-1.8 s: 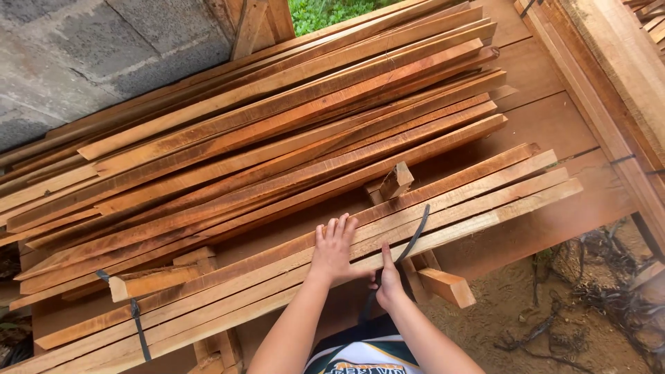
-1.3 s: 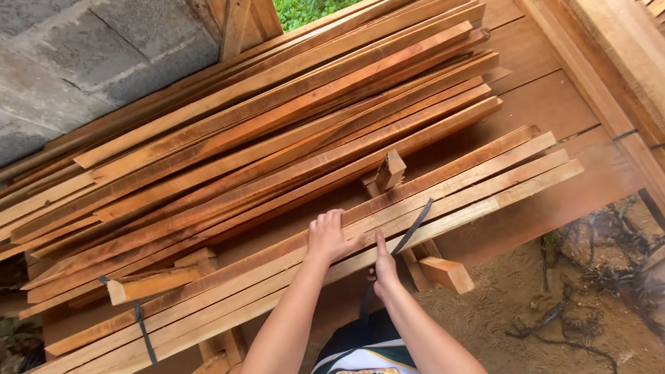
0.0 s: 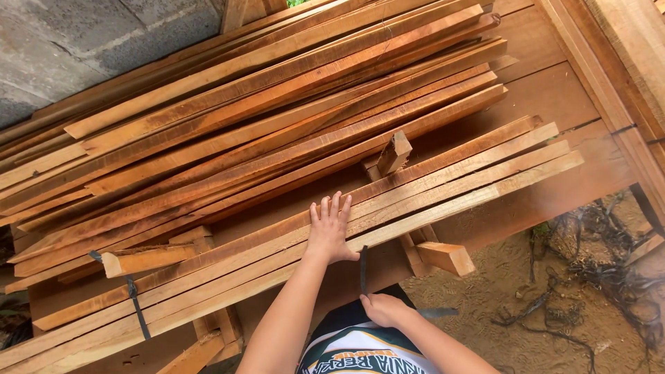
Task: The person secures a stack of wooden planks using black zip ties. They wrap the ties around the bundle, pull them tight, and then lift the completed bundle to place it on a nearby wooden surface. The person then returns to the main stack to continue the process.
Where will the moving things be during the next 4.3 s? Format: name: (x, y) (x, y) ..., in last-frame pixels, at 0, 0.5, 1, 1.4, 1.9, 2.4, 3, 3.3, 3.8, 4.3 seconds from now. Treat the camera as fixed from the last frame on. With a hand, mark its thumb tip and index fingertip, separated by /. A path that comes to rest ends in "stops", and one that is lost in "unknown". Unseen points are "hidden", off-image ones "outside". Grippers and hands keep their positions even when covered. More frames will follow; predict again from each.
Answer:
black plastic tie strap: (369, 298) (388, 285) (396, 285) (337, 206) (356, 261) (350, 222) (344, 200) (342, 209) (334, 199) (340, 203)
left hand: (357, 257)/(346, 197) (358, 223)/(335, 194) (336, 205)/(322, 212) (337, 206)/(336, 212) (331, 185)/(335, 187) (325, 190)/(331, 191) (335, 213)/(341, 202) (326, 190)/(329, 195) (336, 198)/(335, 206) (338, 194)/(336, 210)
right hand: (363, 297)/(371, 312) (357, 282)/(363, 287) (348, 272)/(350, 264) (349, 273)/(350, 266) (358, 270)/(369, 274) (349, 215)/(344, 203) (336, 201)/(331, 199) (340, 212)/(337, 206) (334, 200)/(329, 205) (335, 195)/(330, 205)

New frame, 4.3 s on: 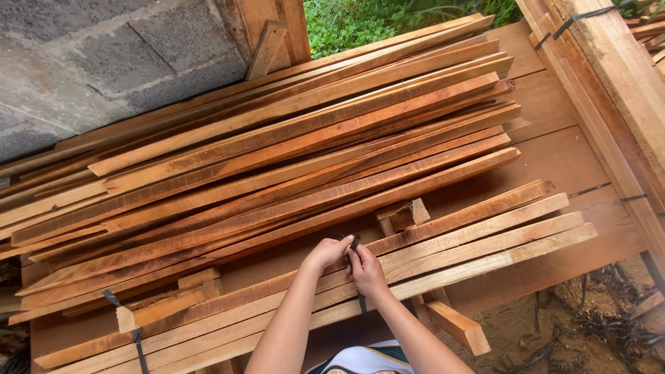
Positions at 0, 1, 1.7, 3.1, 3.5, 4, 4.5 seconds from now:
black plastic tie strap: (353, 255) (354, 264) (351, 263) (345, 256) (346, 259) (343, 266) (341, 266)
left hand: (351, 242)/(348, 257) (345, 243)/(348, 250) (344, 247)/(343, 256) (345, 241)/(344, 249) (339, 225)/(344, 236) (328, 225)/(335, 236) (349, 245)/(347, 250)
right hand: (350, 250)/(345, 260) (359, 242)/(352, 249) (352, 265)/(346, 266) (347, 274)/(344, 267) (349, 273)/(347, 268) (345, 278)/(342, 274) (343, 277)/(341, 274)

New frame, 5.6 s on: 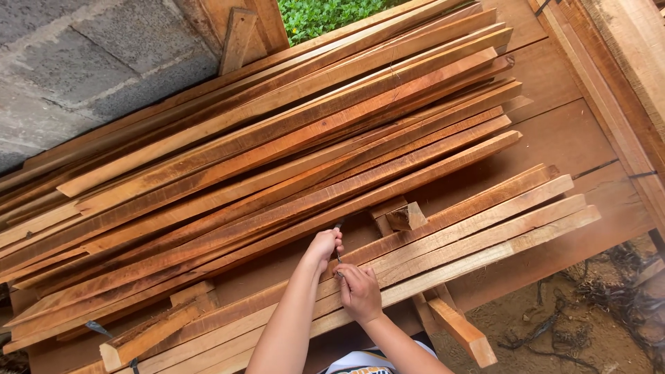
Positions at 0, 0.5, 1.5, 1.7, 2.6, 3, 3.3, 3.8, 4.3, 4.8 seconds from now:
black plastic tie strap: (339, 262) (336, 264) (349, 291) (350, 291) (347, 273) (346, 274) (349, 275) (348, 273) (349, 271) (350, 278)
left hand: (335, 229)/(340, 238) (324, 228)/(330, 236) (319, 244)/(326, 243) (335, 242)/(341, 242) (330, 247)/(337, 241) (333, 249)/(336, 245) stops
right hand: (338, 275)/(334, 271) (339, 277)/(335, 275) (326, 253)/(326, 258) (333, 256)/(330, 256) (336, 249)/(331, 248) (332, 249)/(342, 243) (341, 255)/(335, 248) (342, 253)/(337, 239) (342, 254)/(343, 258) (340, 254)/(332, 247)

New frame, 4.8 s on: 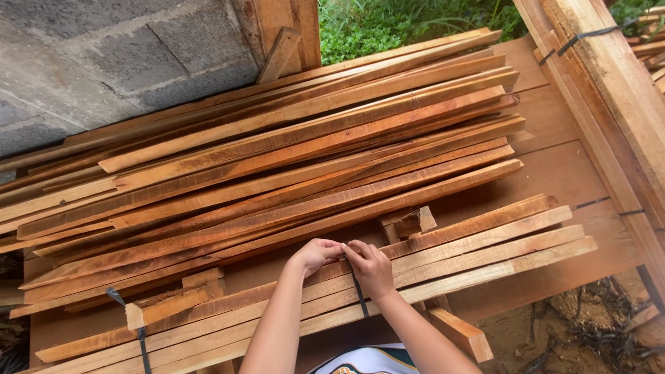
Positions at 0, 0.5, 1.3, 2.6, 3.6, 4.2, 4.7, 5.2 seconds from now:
bundle of wooden planks: (312, 299) (312, 299) (312, 299) (312, 299) (294, 314) (292, 313) (289, 314) (295, 311)
black plastic tie strap: (354, 278) (355, 278) (345, 256) (350, 276) stops
left hand: (344, 250)/(346, 247) (337, 241)/(338, 240) (339, 235)/(346, 245) (339, 256)/(340, 256) (318, 332)/(295, 294) (314, 331)/(296, 287) (301, 342)/(266, 297) (293, 335)/(257, 310)
right hand: (348, 254)/(342, 246) (348, 264)/(344, 265) (341, 265)/(350, 266) (336, 237)/(336, 244) (352, 326)/(367, 281) (370, 321)/(368, 263) (370, 323)/(372, 264) (371, 316)/(378, 258)

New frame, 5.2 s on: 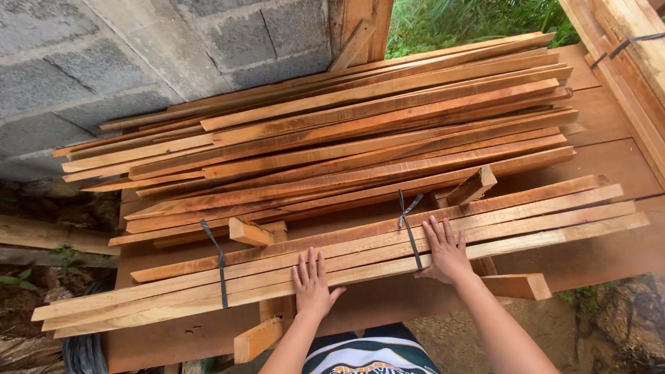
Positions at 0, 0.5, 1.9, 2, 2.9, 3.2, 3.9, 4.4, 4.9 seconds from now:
bundle of wooden planks: (348, 262) (348, 262) (343, 269) (342, 267) (349, 296) stops
left hand: (343, 288)/(318, 253) (337, 291)/(320, 253) (307, 281)/(317, 284) (304, 271)/(318, 272) (338, 314)/(341, 306) (363, 328)/(364, 330) (369, 310)/(347, 279) (367, 312)/(351, 278) (370, 300)/(376, 304)
right hand: (417, 278)/(428, 221) (424, 280)/(428, 223) (343, 253)/(358, 241) (343, 253)/(356, 240) (366, 308)/(368, 274) (363, 314)/(370, 272) (428, 310)/(432, 260) (433, 306)/(434, 263) (375, 275)/(392, 272)

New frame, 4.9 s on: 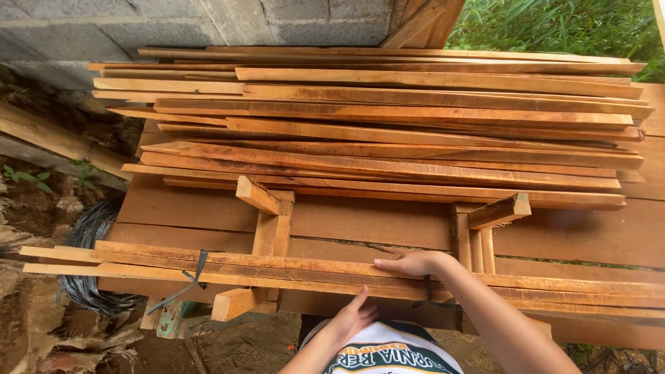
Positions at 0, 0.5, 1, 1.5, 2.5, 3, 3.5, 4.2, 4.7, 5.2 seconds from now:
bundle of wooden planks: (348, 277) (347, 275) (343, 273) (300, 270) (293, 260) (296, 262) (338, 267) (332, 264) (329, 259) (350, 238)
left hand: (364, 287)/(368, 292) (371, 270)/(384, 270) (348, 309)/(353, 296) (177, 291)/(198, 272) (177, 252)/(185, 261) (172, 271)/(193, 267) (286, 295)/(291, 294) (308, 249)/(309, 258) (309, 245)/(311, 259) (311, 235)/(322, 240)
right hand: (376, 264)/(393, 265) (374, 258)/(382, 265) (372, 257)/(382, 257) (208, 247)/(228, 237) (195, 235)/(212, 248) (190, 236)/(207, 244) (344, 246)/(364, 255) (334, 241)/(345, 255) (335, 239)/(352, 246) (348, 228)/(369, 210)

